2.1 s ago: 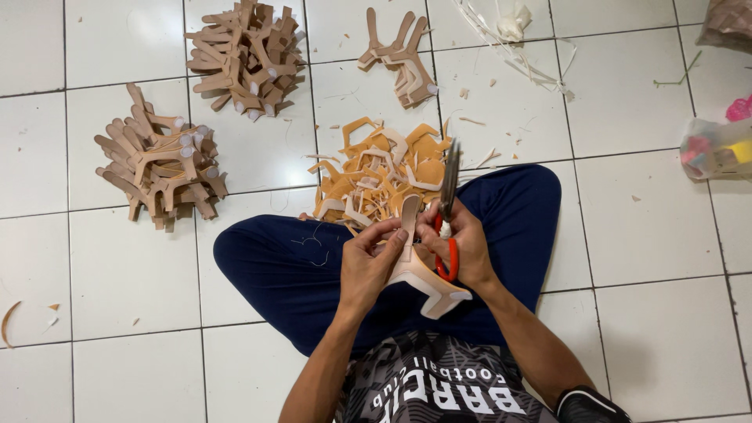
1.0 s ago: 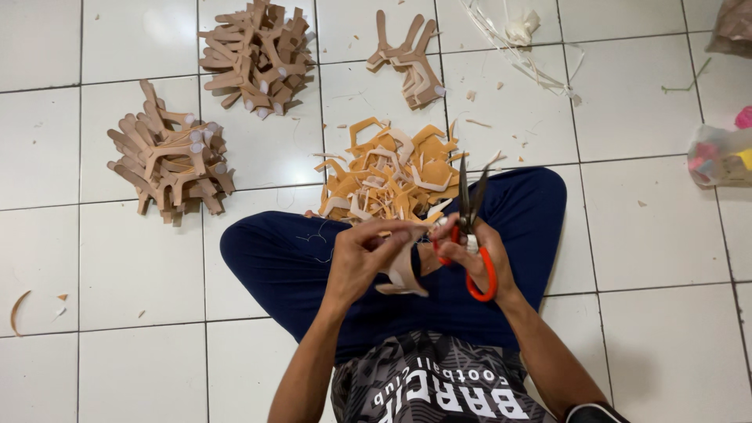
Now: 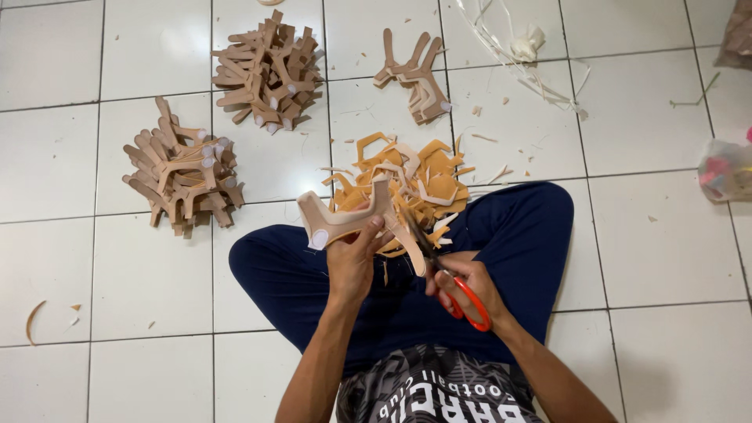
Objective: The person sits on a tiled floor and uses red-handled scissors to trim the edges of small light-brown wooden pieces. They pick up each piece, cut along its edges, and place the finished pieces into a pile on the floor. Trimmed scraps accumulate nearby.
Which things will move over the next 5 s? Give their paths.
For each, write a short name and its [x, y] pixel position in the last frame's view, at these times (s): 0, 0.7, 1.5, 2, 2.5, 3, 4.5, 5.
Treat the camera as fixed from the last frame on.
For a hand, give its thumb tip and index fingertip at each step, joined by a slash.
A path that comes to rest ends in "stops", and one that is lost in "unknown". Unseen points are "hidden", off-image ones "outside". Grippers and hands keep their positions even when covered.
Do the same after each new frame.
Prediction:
red-handled scissors: [439, 270] [441, 276] [443, 259] [446, 273] [438, 284] [441, 289] [438, 297] [438, 295]
light-brown branched cutout piece: [367, 220] [371, 225] [376, 226] [363, 217] [390, 211] [393, 212] [392, 214] [392, 219]
left hand: [376, 220]/[371, 202] [385, 225]/[380, 208] [382, 233]/[386, 217] [389, 227]/[395, 217] [390, 246]/[378, 212] [394, 249]/[383, 216] [383, 241]/[390, 219] [384, 241]/[384, 213]
right hand: [439, 272]/[428, 274] [434, 282]/[434, 298] [443, 266]/[432, 279] [449, 279]/[437, 293] [434, 292]/[427, 293] [444, 301]/[432, 303] [431, 303]/[432, 314] [433, 305]/[436, 317]

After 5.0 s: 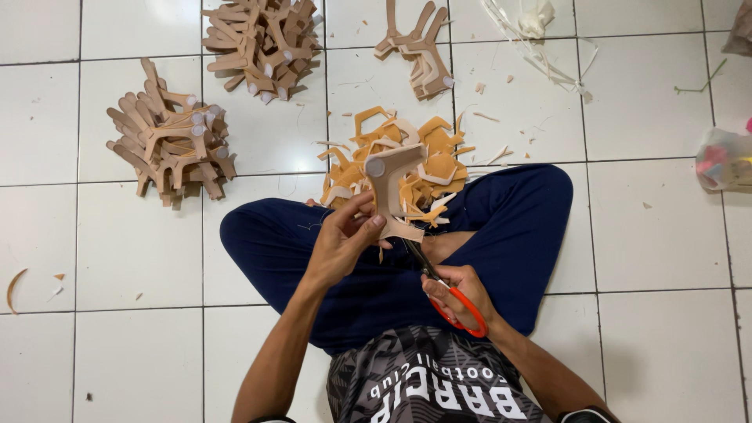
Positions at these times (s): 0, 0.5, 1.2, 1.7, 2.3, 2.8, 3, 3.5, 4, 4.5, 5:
red-handled scissors: [432, 275] [436, 257] [438, 266] [447, 275] [452, 248] [447, 238] [445, 242] [447, 242] [450, 254] stops
light-brown branched cutout piece: [389, 197] [406, 201] [413, 224] [412, 222] [447, 215] [395, 203] [386, 192] [388, 195] [385, 207] [386, 206] [398, 214]
left hand: [380, 219]/[381, 191] [406, 227]/[394, 191] [395, 206]/[393, 188] [384, 192]/[383, 177] [424, 206]/[425, 202] [379, 173]/[383, 172] [379, 189]/[374, 192] [395, 194]/[385, 191] [398, 211]/[387, 199] [401, 212]/[386, 203] [395, 205]/[394, 199]
right hand: [427, 284]/[429, 297] [432, 261]/[422, 273] [434, 265]/[429, 282] [436, 267]/[426, 277] [453, 243]/[432, 235] [448, 247]/[426, 244] [445, 251]/[427, 246] [449, 251]/[441, 264] [453, 272]/[442, 269] stops

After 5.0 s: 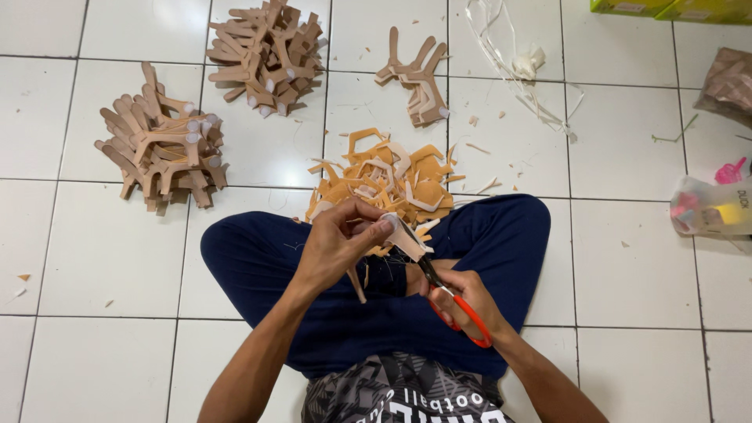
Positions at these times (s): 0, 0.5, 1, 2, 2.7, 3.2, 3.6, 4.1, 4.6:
red-handled scissors: [436, 281] [441, 281] [443, 282] [445, 252] [462, 183] [450, 185] [442, 187] [430, 222] [429, 241]
light-brown branched cutout piece: [388, 235] [398, 241] [394, 253] [116, 111] [164, 132] stops
light-brown branched cutout piece: [421, 79] [421, 79] [421, 79] [421, 79] [421, 79] [412, 80] [406, 90] [384, 158] [370, 200]
left hand: [386, 226]/[386, 220] [397, 233]/[396, 219] [387, 241]/[390, 235] [225, 124]/[230, 109] [328, 129]/[328, 114] [444, 116]/[453, 89] [429, 111]/[442, 98] [387, 147]/[382, 143] [380, 185]/[380, 176]
right hand: [437, 292]/[428, 298] [434, 291]/[431, 301] [420, 305]/[434, 265] [437, 249]/[434, 265] [472, 170]/[442, 183] [461, 170]/[433, 183] [452, 172]/[423, 184] [446, 217]/[410, 230] [446, 231]/[411, 251]

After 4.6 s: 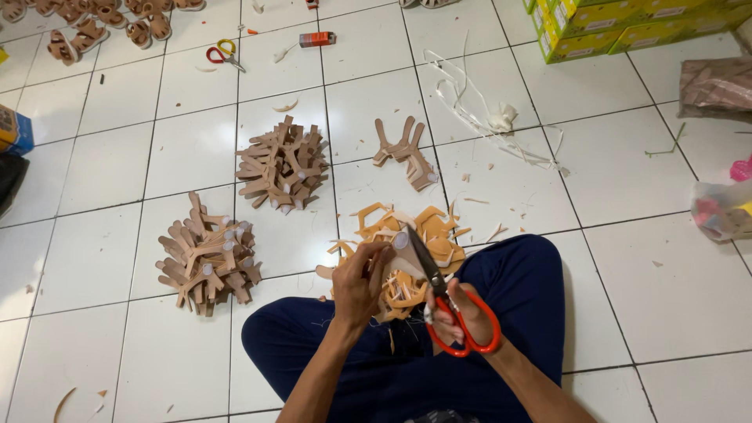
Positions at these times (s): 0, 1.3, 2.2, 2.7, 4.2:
red-handled scissors: [443, 294] [447, 300] [436, 284] [454, 264] [494, 257]
light-brown branched cutout piece: [378, 266] [383, 262] [409, 254] [409, 265] [343, 244]
left hand: [386, 250]/[386, 243] [384, 276]/[376, 260] [416, 279]/[411, 268] [412, 280]/[414, 282] [350, 256]/[357, 258]
right hand: [456, 281]/[430, 306] [429, 323]/[451, 292] [423, 289]/[433, 271] [435, 287]/[438, 270] [464, 266]/[478, 251]

